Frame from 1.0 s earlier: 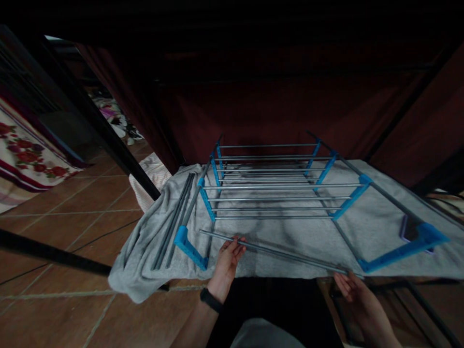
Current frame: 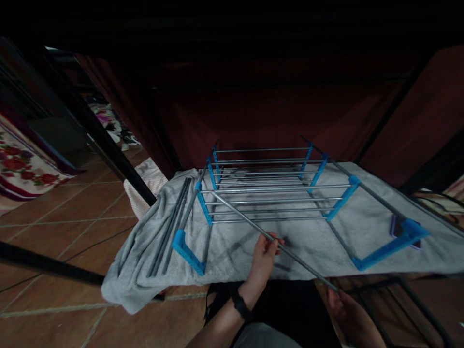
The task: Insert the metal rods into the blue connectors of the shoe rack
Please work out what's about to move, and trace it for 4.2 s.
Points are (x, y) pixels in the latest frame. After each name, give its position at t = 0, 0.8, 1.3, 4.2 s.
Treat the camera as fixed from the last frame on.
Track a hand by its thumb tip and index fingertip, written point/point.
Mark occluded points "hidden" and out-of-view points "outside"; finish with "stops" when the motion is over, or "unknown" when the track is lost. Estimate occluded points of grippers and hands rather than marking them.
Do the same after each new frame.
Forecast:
long silver metal rod: (279, 246) (317, 193) (305, 246) (286, 250)
left hand: (280, 239)/(276, 238) (272, 235)/(275, 227) (260, 248)/(273, 241) (223, 266)/(223, 268)
right hand: (334, 291)/(338, 289) (315, 257)/(312, 254) (332, 252)/(332, 248) (335, 236)/(338, 240)

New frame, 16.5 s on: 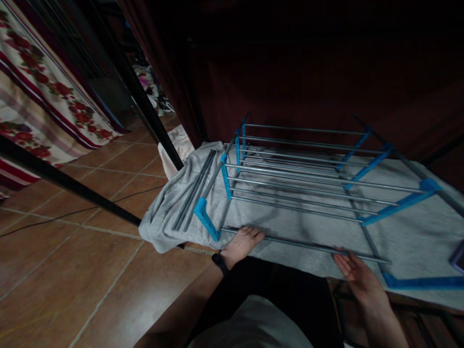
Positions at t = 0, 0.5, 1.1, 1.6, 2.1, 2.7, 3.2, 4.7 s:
long silver metal rod: (296, 243) (295, 244) (291, 244) (292, 243) (294, 247) (295, 248) (295, 244) (299, 251)
left hand: (255, 240)/(263, 238) (254, 239)/(264, 236) (254, 239)/(263, 238) (254, 238)/(259, 234) (257, 243)/(262, 236) (254, 241)/(261, 237) (258, 242)/(261, 237) (227, 252)/(224, 248)
right hand: (347, 255)/(348, 254) (351, 260)/(354, 261) (350, 264)/(353, 265) (359, 262)/(360, 268) (363, 267)/(364, 274) (363, 266)/(364, 274) (363, 260)/(365, 266) (358, 249)/(360, 251)

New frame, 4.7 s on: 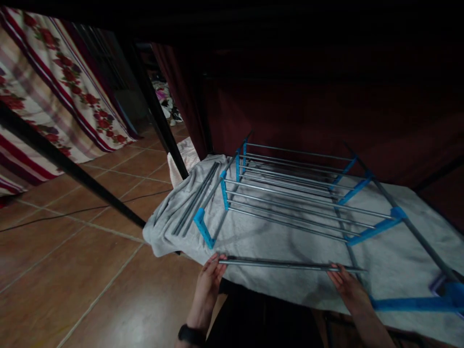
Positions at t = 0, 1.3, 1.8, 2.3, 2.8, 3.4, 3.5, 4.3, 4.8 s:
long silver metal rod: (286, 265) (282, 257) (279, 251) (246, 230) (263, 214) (309, 242) (306, 243) (274, 259) (287, 260)
left hand: (220, 260)/(217, 256) (251, 245)/(248, 245) (262, 247)/(258, 245) (282, 250)/(277, 243) (289, 251)/(286, 237) (273, 256)/(283, 246) (271, 257)/(282, 247) (245, 265)/(256, 258) (238, 262)/(246, 257)

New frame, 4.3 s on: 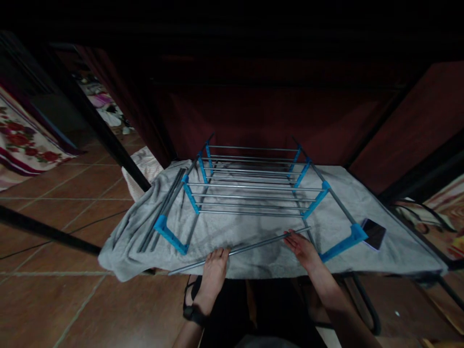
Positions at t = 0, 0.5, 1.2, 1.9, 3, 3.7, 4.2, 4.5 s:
long silver metal rod: (244, 248) (257, 246) (259, 246) (256, 244) (249, 242) stops
left hand: (219, 261)/(230, 252) (212, 261)/(220, 254) (202, 260)/(199, 254) (201, 248)/(201, 246) (213, 245)/(211, 242) (215, 245)/(214, 242) stops
right hand: (290, 234)/(293, 233) (300, 238)/(302, 237) (302, 240)/(304, 239) (302, 242)/(304, 241) (294, 246)/(299, 246) (293, 244)/(296, 246) (296, 246)/(299, 249) (298, 247)/(300, 249)

